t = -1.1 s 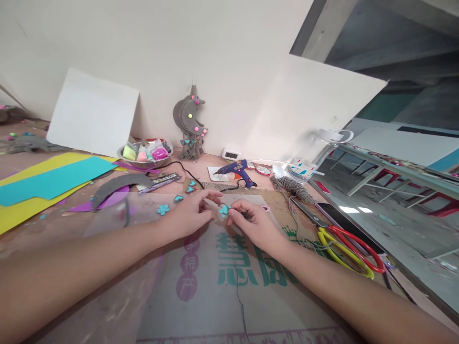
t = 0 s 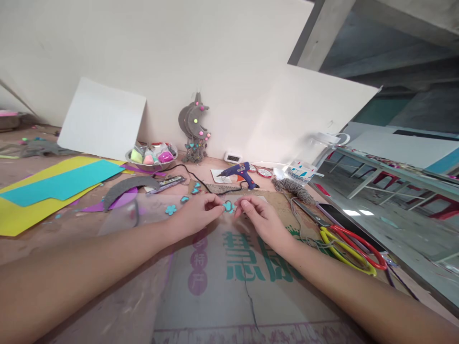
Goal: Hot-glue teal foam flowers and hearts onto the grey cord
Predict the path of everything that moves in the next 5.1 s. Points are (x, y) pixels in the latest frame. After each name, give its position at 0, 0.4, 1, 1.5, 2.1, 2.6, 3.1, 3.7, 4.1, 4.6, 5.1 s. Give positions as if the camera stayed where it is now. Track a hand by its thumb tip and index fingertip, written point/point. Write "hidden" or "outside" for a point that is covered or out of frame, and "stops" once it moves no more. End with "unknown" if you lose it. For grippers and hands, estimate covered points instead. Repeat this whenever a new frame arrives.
blue hot glue gun: (240, 172) (240, 172) (240, 172) (240, 172) (240, 172) (240, 172) (244, 169) (271, 202) (266, 213) (262, 216) (262, 215)
right hand: (243, 203)/(238, 212) (235, 214)/(229, 194) (235, 210)/(234, 214) (234, 210)/(235, 217) (244, 212)/(245, 215) (249, 184)/(252, 171) (242, 179)/(244, 178) (260, 207)/(260, 209) (256, 219)/(257, 220) (252, 221)/(256, 222) (252, 221)/(255, 221)

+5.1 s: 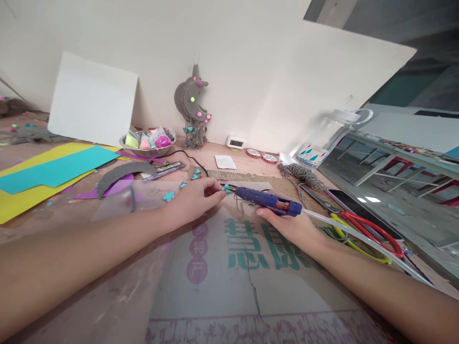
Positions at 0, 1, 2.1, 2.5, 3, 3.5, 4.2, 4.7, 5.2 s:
blue hot glue gun: (268, 201) (269, 201) (268, 200) (268, 200) (268, 200) (268, 200) (268, 200) (276, 199) (271, 149)

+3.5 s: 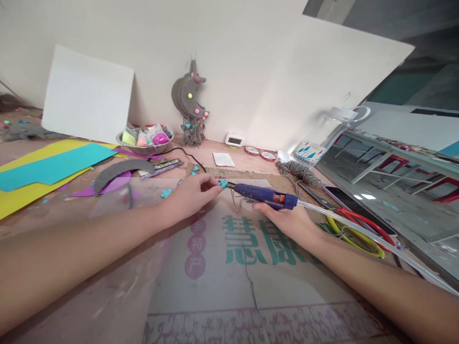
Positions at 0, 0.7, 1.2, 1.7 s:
blue hot glue gun: (265, 196) (265, 196) (271, 195) (267, 149)
right hand: (254, 202)/(255, 200) (256, 201)/(258, 202) (260, 200)/(261, 199) (261, 154)/(259, 156)

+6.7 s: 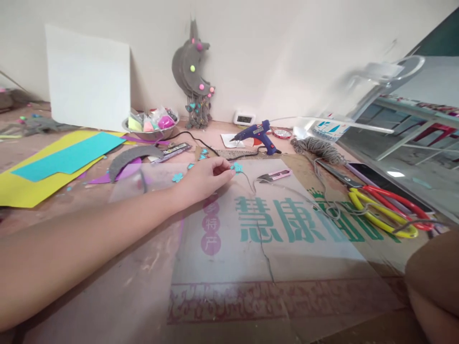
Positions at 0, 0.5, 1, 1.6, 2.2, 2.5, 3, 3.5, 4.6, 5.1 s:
teal foam flower: (237, 168) (236, 170) (236, 166) (238, 168) (244, 186) (244, 179) (240, 169) (237, 187) (244, 175) (244, 174)
grey cord: (252, 189) (251, 190) (251, 184) (253, 181) (250, 195) (253, 190) (247, 180) (243, 196) (250, 184) (250, 183)
left hand: (234, 174)/(231, 179) (236, 174)/(231, 178) (236, 172)/(231, 178) (236, 171)/(232, 178) (236, 189)/(235, 194) (241, 183)/(236, 191) (240, 174)/(233, 182) (238, 183)/(249, 181) (240, 172)/(229, 187) (239, 176)/(229, 190)

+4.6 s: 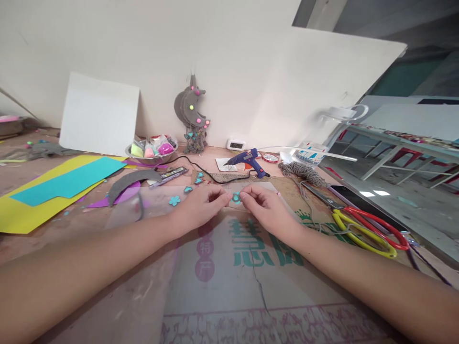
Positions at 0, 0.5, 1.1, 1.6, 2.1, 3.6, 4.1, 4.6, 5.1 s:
grey cord: (242, 206) (241, 205) (240, 205) (240, 205) (241, 202) (240, 184) (239, 196) (237, 191) (236, 194)
left hand: (232, 195)/(222, 209) (231, 198)/(223, 212) (230, 205)/(224, 216) (231, 200)/(224, 212) (230, 199)/(228, 211) (228, 190)/(225, 200) (230, 191)/(226, 202) (231, 195)/(228, 202) (229, 190)/(224, 203)
right hand: (241, 194)/(244, 204) (241, 194)/(243, 204) (236, 199)/(235, 202) (239, 195)/(239, 200) (241, 193)/(241, 199) (249, 184)/(247, 194) (239, 193)/(244, 206) stops

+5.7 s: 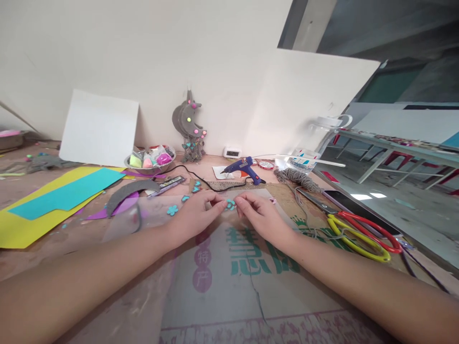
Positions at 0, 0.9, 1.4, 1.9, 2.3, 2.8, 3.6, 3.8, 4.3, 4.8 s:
teal foam flower: (230, 204) (231, 207) (232, 211) (230, 203) (229, 205) (224, 193) stops
grey cord: (234, 201) (234, 204) (227, 219) (226, 214) (228, 216) (225, 206) (244, 217) (241, 213) (234, 217) (233, 216)
pink thread snips: (272, 201) (272, 201) (272, 201) (272, 201) (272, 201) (272, 201) (259, 204) (253, 198) (242, 202) (240, 205)
left hand: (226, 202)/(224, 213) (226, 204)/(224, 212) (227, 210)/(226, 217) (225, 203)/(225, 210) (227, 203)/(228, 208) (221, 194)/(220, 200) stops
right hand: (237, 200)/(241, 214) (236, 201)/(240, 213) (234, 203)/(236, 212) (234, 204)/(237, 212) (234, 204)/(235, 212) (229, 213)/(226, 218) (263, 207)/(257, 205) (257, 200)/(254, 201) (244, 207)/(243, 203) (240, 211)/(240, 204)

